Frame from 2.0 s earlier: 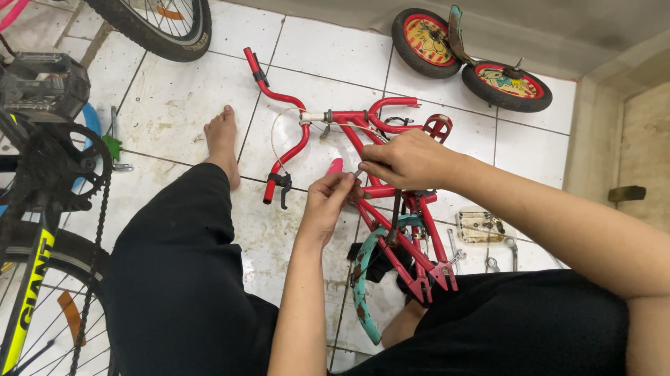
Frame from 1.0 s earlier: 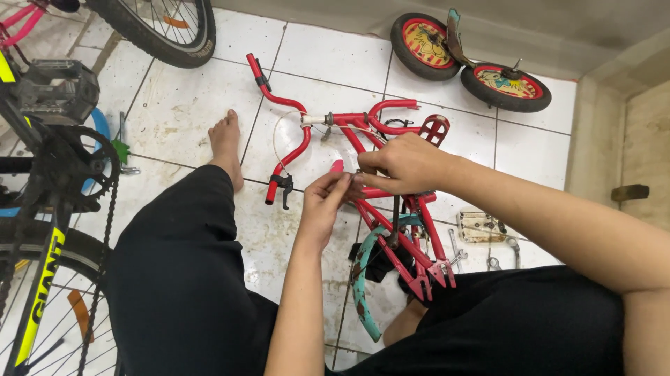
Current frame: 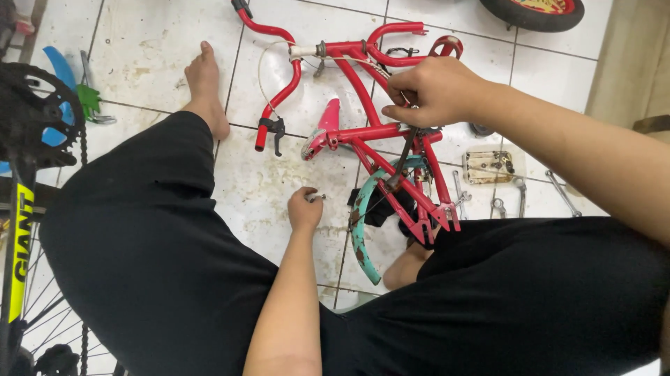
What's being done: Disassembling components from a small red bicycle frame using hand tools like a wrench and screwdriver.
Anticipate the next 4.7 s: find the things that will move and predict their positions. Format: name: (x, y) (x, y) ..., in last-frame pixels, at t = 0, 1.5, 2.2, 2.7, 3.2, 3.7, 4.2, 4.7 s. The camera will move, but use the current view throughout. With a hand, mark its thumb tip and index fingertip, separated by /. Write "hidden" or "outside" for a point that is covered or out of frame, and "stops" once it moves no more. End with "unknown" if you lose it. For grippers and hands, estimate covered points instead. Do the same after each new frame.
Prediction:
dark offset ring wrench: (404, 155) (444, 154) (327, 219) (304, 249) (310, 225) (322, 220) stops
small metal bolt: (316, 196) (314, 209) (314, 209) (314, 209) (309, 204) (314, 154) (325, 39) (386, 60)
left hand: (318, 201)/(317, 195) (306, 123)/(310, 105) (325, 35)/outside (229, 60)/(225, 27) (297, 68)/(299, 38) (301, 75)/(309, 46) (322, 41)/(309, 54) (380, 77)/(376, 78)
right hand: (393, 112)/(410, 108) (464, 148)/(487, 145) (354, 236)/(348, 252) (309, 264)/(323, 255) (313, 227)/(317, 199) (285, 192)/(286, 192) (334, 53)/(329, 45) (399, 67)/(390, 59)

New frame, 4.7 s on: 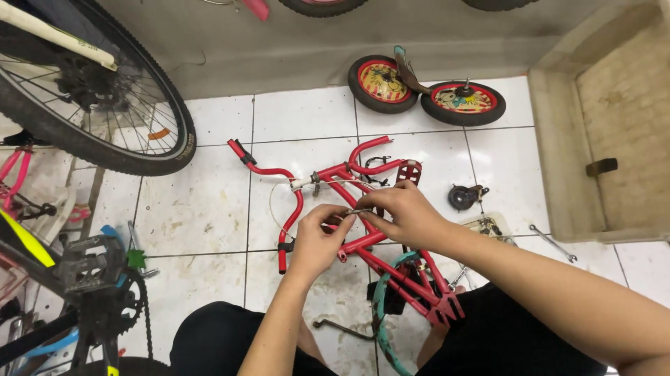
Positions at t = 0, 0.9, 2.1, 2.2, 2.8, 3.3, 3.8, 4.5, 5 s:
small red bicycle frame: (371, 239) (371, 239) (371, 239) (371, 239) (371, 239) (371, 239) (371, 239) (346, 235) (348, 231)
plastic tray of small parts: (486, 227) (486, 227) (486, 227) (486, 227) (439, 226) (442, 222) (439, 234) stops
left hand: (353, 219)/(350, 216) (360, 207)/(361, 189) (349, 258)/(334, 265) (357, 258)/(342, 270) (346, 247)/(331, 251) (345, 249)/(335, 254) (317, 241)/(313, 239) (304, 240)/(292, 229) (276, 227)/(266, 235)
right hand: (366, 216)/(357, 209) (372, 206)/(364, 198) (455, 244)/(457, 241) (451, 248)/(453, 247) (420, 236)/(424, 234) (439, 239)/(441, 230) (414, 178)/(415, 167) (347, 259)/(355, 254) (347, 257)/(348, 249)

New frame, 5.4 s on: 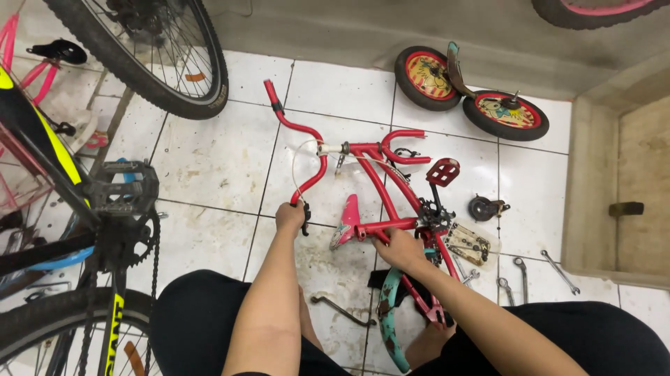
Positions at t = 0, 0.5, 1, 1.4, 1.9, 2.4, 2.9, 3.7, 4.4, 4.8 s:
small red bicycle frame: (393, 223) (403, 202) (396, 215) (383, 193) (368, 182) (365, 176) (364, 172) (359, 170) (363, 179) (363, 178)
left hand: (299, 199)/(297, 208) (273, 176)/(265, 180) (261, 124)/(240, 130) (234, 95)/(207, 96) (231, 106)/(202, 106) (256, 135)/(229, 130) (259, 174)/(250, 163) (259, 174)/(256, 162) (267, 158)/(259, 143) (261, 155)/(258, 143)
right hand: (378, 241)/(384, 243) (411, 231)/(416, 237) (418, 239)/(426, 244) (409, 222)/(424, 214) (397, 195)/(416, 196) (394, 194)/(400, 189) (390, 190)/(407, 180) (389, 182)/(399, 173) (495, 190)/(494, 184) (472, 273)/(480, 266)

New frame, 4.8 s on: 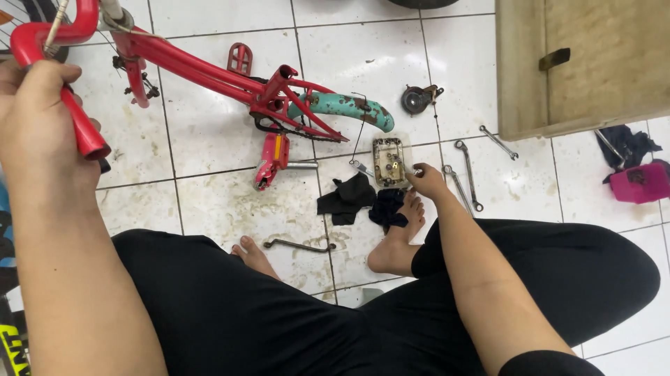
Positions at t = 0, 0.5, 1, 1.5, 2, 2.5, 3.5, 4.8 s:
small red bicycle frame: (230, 86) (217, 81) (201, 89) (193, 86) (200, 86) (198, 81) (256, 73) (270, 69)
plastic tray of small parts: (389, 162) (384, 174) (341, 201) (267, 212) (261, 212) stops
left hand: (57, 73)/(48, 57) (56, 71)/(17, 47) (42, 57)/(45, 46) outside/(11, 55) (7, 59)/(26, 60) (47, 85)/(41, 63) (120, 67)/(114, 53) (181, 79)/(166, 84)
right hand: (409, 175)/(417, 168) (416, 184)/(410, 180) (380, 189)/(371, 182) (312, 199)/(306, 194) (342, 207)/(331, 189) (307, 101)/(306, 97) (336, 64)/(349, 62) (226, 5)/outside

